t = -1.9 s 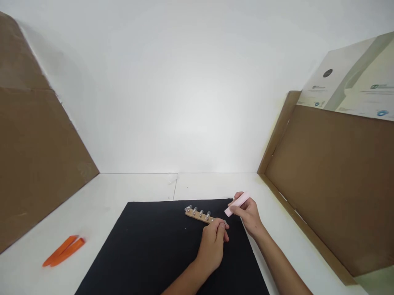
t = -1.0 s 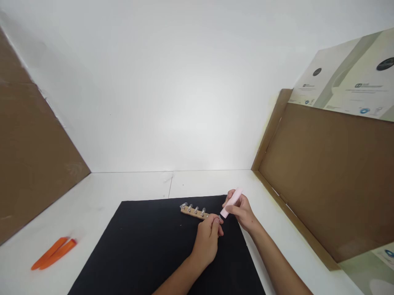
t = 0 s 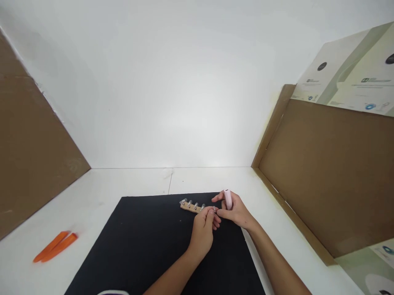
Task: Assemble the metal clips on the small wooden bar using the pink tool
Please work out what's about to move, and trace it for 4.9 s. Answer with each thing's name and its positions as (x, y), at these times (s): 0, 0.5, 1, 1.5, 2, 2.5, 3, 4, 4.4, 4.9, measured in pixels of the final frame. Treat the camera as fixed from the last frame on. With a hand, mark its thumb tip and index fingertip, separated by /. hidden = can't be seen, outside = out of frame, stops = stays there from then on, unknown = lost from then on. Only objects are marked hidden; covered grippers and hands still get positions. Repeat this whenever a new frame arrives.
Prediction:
pink tool: (228, 199) (225, 200) (223, 198) (215, 203) (215, 205) (214, 204) (215, 205) (216, 201) stops
left hand: (214, 208)/(220, 212) (216, 208)/(222, 213) (216, 207)/(221, 211) (222, 234)/(224, 252) (224, 235)/(228, 250) (225, 235)/(230, 247) (224, 235)/(229, 245) (179, 209)/(184, 203) (182, 209)/(184, 204) (183, 208)/(184, 205)
right hand: (219, 211)/(221, 201) (215, 212)/(217, 197) (214, 209)/(215, 195) (211, 212)/(209, 199) (211, 213)/(206, 198) (210, 218)/(206, 196) (211, 216)/(207, 194) (212, 210)/(210, 191) stops

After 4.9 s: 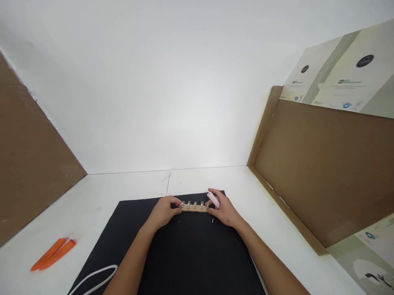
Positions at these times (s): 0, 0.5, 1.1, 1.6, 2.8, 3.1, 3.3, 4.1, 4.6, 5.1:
pink tool: (214, 200) (214, 199) (214, 198) (214, 197) (222, 195) (219, 194) (220, 193) (220, 194) (224, 189) (221, 196)
small metal clip: hidden hidden hidden hidden (184, 202) (184, 201) (184, 200) (184, 201) (185, 194) (194, 202)
left hand: (181, 208)/(182, 206) (184, 205)/(183, 206) (185, 201)/(183, 208) (184, 200)/(182, 208) (184, 202)/(184, 206) (184, 202)/(183, 207) (185, 201)/(183, 208) (185, 201)/(182, 208) (186, 195)/(186, 197) (190, 202)/(193, 203)
right hand: (209, 209)/(208, 190) (209, 208)/(208, 190) (209, 205)/(210, 189) (209, 205)/(210, 189) (220, 185)/(219, 191) (217, 189)/(219, 188) (216, 192)/(221, 186) (216, 191)/(221, 186) (219, 191)/(226, 185) (212, 199)/(220, 193)

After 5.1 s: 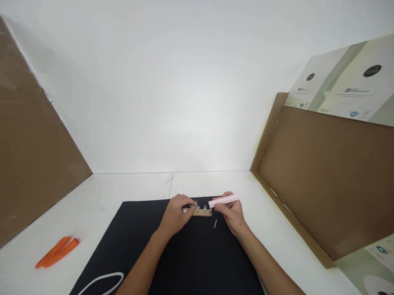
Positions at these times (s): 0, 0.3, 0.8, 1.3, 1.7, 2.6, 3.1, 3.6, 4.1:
pink tool: (223, 201) (225, 205) (224, 205) (226, 205) (227, 203) (225, 206) stops
small metal clip: (196, 206) (200, 209) (201, 211) (202, 212) stops
left hand: (192, 206)/(195, 207) (195, 212)/(198, 213) (196, 215)/(199, 215) stops
right hand: (215, 204)/(222, 198) (214, 209)/(222, 204) (215, 209)/(222, 205) (216, 207)/(224, 204) (217, 204)/(225, 202) (214, 209)/(223, 206) stops

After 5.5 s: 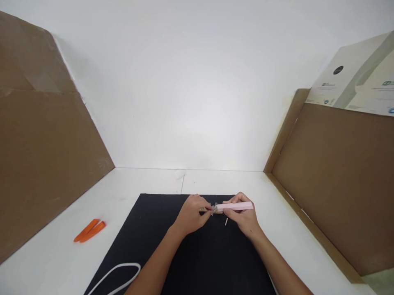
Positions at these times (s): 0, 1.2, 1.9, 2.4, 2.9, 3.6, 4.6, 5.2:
pink tool: (235, 206) (232, 210) (234, 207) (236, 203) (236, 202) (238, 201) (239, 201) (237, 196)
small metal clip: (213, 210) (213, 210) (200, 197) (198, 202) hidden hidden hidden hidden
left hand: (211, 210)/(214, 212) (210, 210)/(214, 212) (199, 199)/(201, 200) (196, 205)/(196, 205) (194, 216)/(194, 211) (204, 231)/(208, 206) (206, 212)/(207, 199) (209, 205)/(211, 205)
right hand: (224, 208)/(234, 205) (222, 214)/(232, 209) (223, 208)/(234, 206) (225, 205)/(235, 203) (226, 204)/(235, 202) (228, 202)/(236, 200) (229, 202)/(237, 199) (230, 199)/(239, 191)

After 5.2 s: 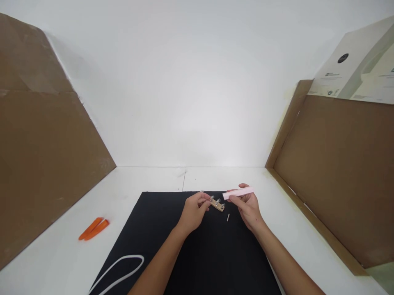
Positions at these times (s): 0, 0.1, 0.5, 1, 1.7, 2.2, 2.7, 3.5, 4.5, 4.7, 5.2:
pink tool: (238, 193) (237, 194) (238, 196) (237, 197) (236, 199) (235, 202) (237, 199) (235, 200) (241, 200) (235, 197) (238, 198)
left hand: (211, 201)/(212, 201) (211, 201)/(214, 203) (214, 202)/(217, 209) (214, 203)/(218, 208) (213, 203)/(217, 208) (213, 203)/(218, 208) (214, 203)/(218, 209) (214, 202)/(219, 206) (213, 203)/(217, 207) (214, 201)/(216, 204) (197, 191)/(202, 195)
right hand: (231, 196)/(240, 187) (230, 197)/(239, 189) (228, 198)/(240, 192) (226, 200)/(238, 195) (226, 200)/(237, 196) (224, 205)/(236, 200) (226, 201)/(238, 196) (225, 203)/(237, 198) (226, 202)/(238, 199) (224, 201)/(237, 195) unknown

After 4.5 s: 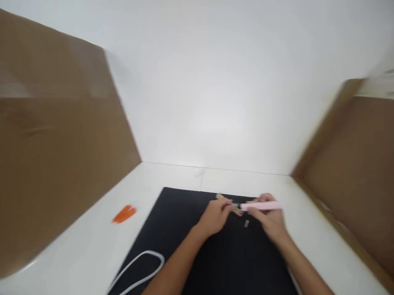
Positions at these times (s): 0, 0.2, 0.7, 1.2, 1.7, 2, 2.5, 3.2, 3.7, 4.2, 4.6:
pink tool: (261, 206) (254, 202) (257, 203) (261, 205) (259, 203) (256, 206) (266, 199) (266, 197) (267, 197) (263, 196) (260, 197)
left hand: (230, 205)/(234, 209) (230, 203)/(232, 206) (214, 191)/(219, 195) (216, 193)/(220, 197) (233, 206)/(236, 209) (232, 206)/(235, 210) (223, 196)/(225, 199) (220, 195)/(222, 195) (221, 197)/(221, 197) (221, 195)/(219, 196) (222, 194)/(218, 195)

